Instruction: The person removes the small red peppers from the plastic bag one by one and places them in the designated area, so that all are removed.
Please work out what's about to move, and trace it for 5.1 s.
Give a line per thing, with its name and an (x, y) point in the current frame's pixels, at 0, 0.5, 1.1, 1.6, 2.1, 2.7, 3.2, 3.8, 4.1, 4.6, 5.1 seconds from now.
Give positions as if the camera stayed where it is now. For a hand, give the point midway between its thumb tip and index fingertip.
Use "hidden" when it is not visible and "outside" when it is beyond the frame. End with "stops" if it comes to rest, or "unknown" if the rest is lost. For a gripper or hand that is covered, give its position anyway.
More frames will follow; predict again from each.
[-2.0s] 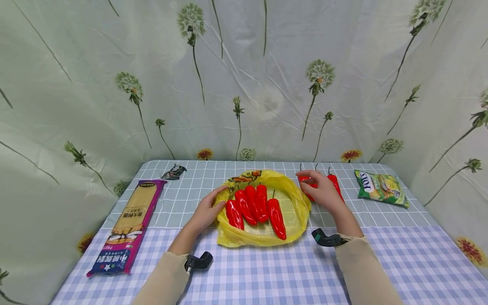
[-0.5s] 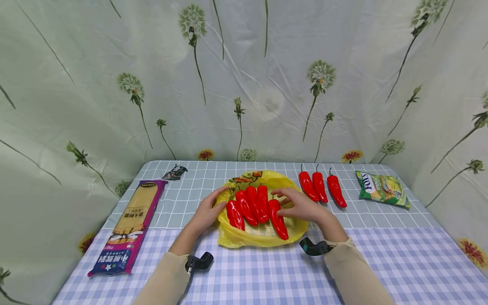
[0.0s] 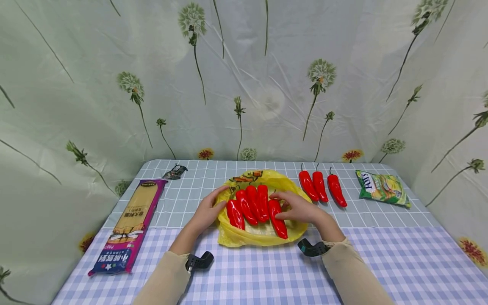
small red pepper: (278, 219) (279, 217) (284, 201) (292, 191) (305, 181) (324, 172) (336, 176) (346, 180) (348, 183) (348, 184) (345, 185)
right hand: (270, 209) (272, 208) (276, 190) (286, 182) (302, 172) (325, 165) (338, 169) (348, 177) (350, 181) (349, 184) (346, 184)

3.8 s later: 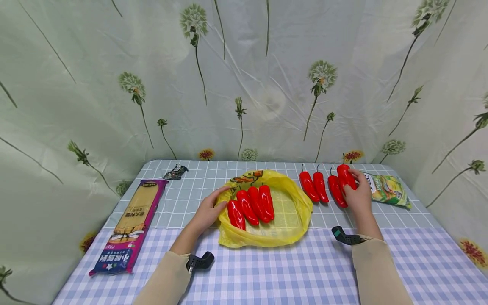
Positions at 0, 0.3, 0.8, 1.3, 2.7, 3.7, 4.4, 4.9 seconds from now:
small red pepper: (347, 180) (349, 184) (348, 185) (345, 186) hidden (346, 192) stops
right hand: (349, 177) (351, 182) (350, 185) (347, 185) (326, 174) (291, 176) (269, 190) (264, 195)

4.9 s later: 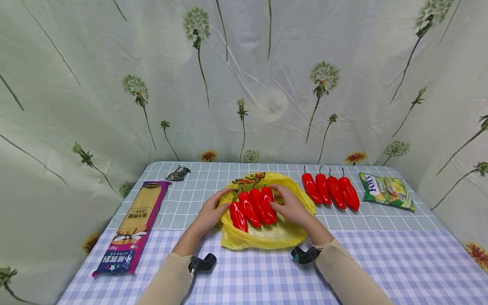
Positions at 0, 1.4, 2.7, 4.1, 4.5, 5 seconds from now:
small red pepper: (268, 205) (275, 208) (290, 211) (323, 228) (328, 232) (330, 227)
right hand: (266, 196) (268, 201) (283, 205) (318, 215) (323, 216) (326, 213)

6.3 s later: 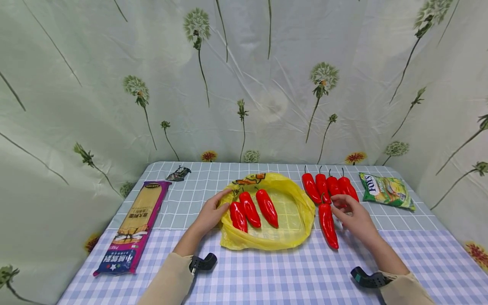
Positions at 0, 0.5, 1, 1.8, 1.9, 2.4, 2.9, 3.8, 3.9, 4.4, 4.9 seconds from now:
small red pepper: (267, 208) (267, 208) (267, 208) (267, 208) (267, 208) (267, 209) (266, 210) (268, 210) (268, 210) (271, 207) (281, 209)
right hand: (329, 205) (313, 196) (288, 197) (268, 198) (268, 198) (266, 201) (262, 204) (264, 210) (264, 209) (273, 208) (279, 210)

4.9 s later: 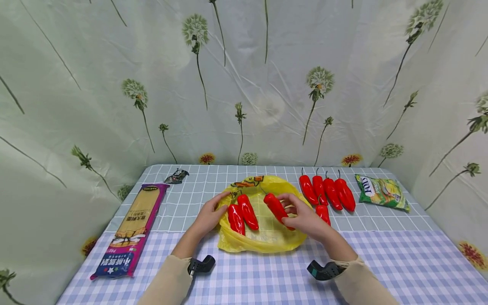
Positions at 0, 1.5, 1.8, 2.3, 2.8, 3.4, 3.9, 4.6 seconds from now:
small red pepper: (278, 210) (323, 203) (326, 202) (336, 204) (336, 217) (336, 224) stops
right hand: (277, 211) (319, 196) (321, 195) (335, 190) (331, 204) (330, 212) (331, 208) (312, 201)

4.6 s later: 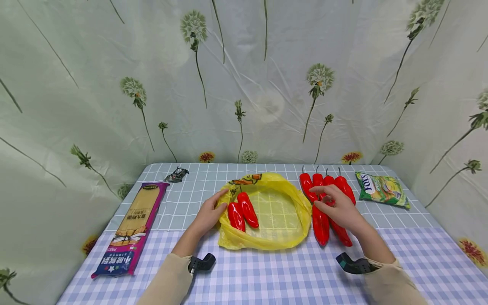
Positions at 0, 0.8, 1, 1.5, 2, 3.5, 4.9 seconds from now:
right hand: (312, 199) (276, 200) (268, 200) (253, 199) (246, 200) (243, 204) (246, 209)

